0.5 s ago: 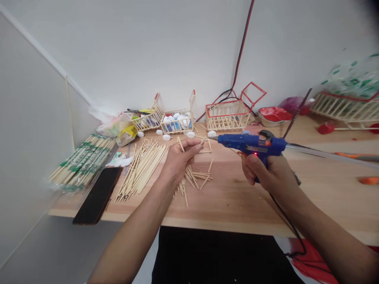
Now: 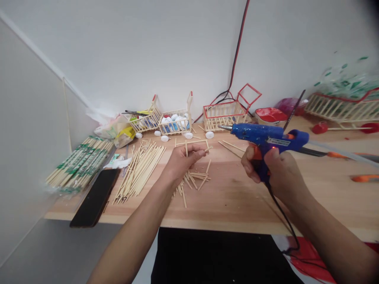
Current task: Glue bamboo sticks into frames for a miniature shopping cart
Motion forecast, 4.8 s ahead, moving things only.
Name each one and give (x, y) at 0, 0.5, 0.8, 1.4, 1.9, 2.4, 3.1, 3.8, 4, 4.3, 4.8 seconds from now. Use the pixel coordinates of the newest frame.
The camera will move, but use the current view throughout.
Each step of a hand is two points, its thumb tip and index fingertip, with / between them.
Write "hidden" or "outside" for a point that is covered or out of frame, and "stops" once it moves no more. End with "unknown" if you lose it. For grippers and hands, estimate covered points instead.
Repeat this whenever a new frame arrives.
blue hot glue gun: (269, 139) (357, 129) outside outside outside stops
short bamboo stick: (187, 149) (174, 144) (174, 143) (177, 143) (178, 144) (175, 145) (189, 145) (201, 142) (204, 144) (206, 145) (207, 144)
short bamboo stick: (208, 149) (191, 138) (191, 135) (197, 139) (200, 139) (199, 138) (214, 139) (215, 142) (215, 142) stops
left hand: (208, 151)/(206, 151) (196, 141)/(195, 141) (195, 139)/(194, 139) (199, 143)/(196, 140) (202, 144)/(196, 142) (201, 143)/(192, 144) (199, 148)/(199, 145) (204, 146)/(206, 150) (207, 147)/(209, 151) (208, 149)/(211, 153) (210, 150)/(212, 153)
right hand: (268, 148)/(249, 159) (315, 144)/(309, 139) outside outside (229, 152)/(219, 151) (202, 146)/(195, 140) (212, 143)/(210, 147) (222, 144)/(219, 149) (223, 142)/(221, 148) (224, 142)/(222, 146) (226, 141)/(224, 147)

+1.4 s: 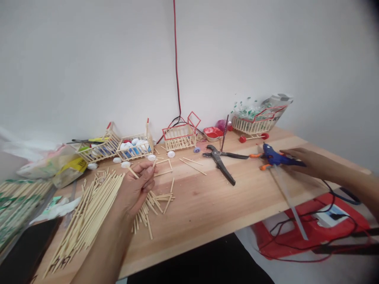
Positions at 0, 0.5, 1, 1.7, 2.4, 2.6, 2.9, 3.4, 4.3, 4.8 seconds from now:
short bamboo stick: (134, 173) (135, 173) (132, 174) (149, 171) (159, 167) (161, 168) (163, 169) stops
short bamboo stick: (154, 165) (157, 165) (156, 163) (171, 162) stops
left hand: (156, 169)/(154, 166) (158, 170)/(154, 167) (157, 169)/(151, 170) (158, 173)/(159, 169) (161, 171)/(165, 173) (163, 172)/(168, 174) (165, 173)/(170, 175) stops
right hand: (286, 165)/(279, 156) (181, 173)/(175, 173) (160, 171)/(154, 166) (169, 166)/(169, 169) (177, 165)/(176, 170) (178, 164)/(178, 169) stops

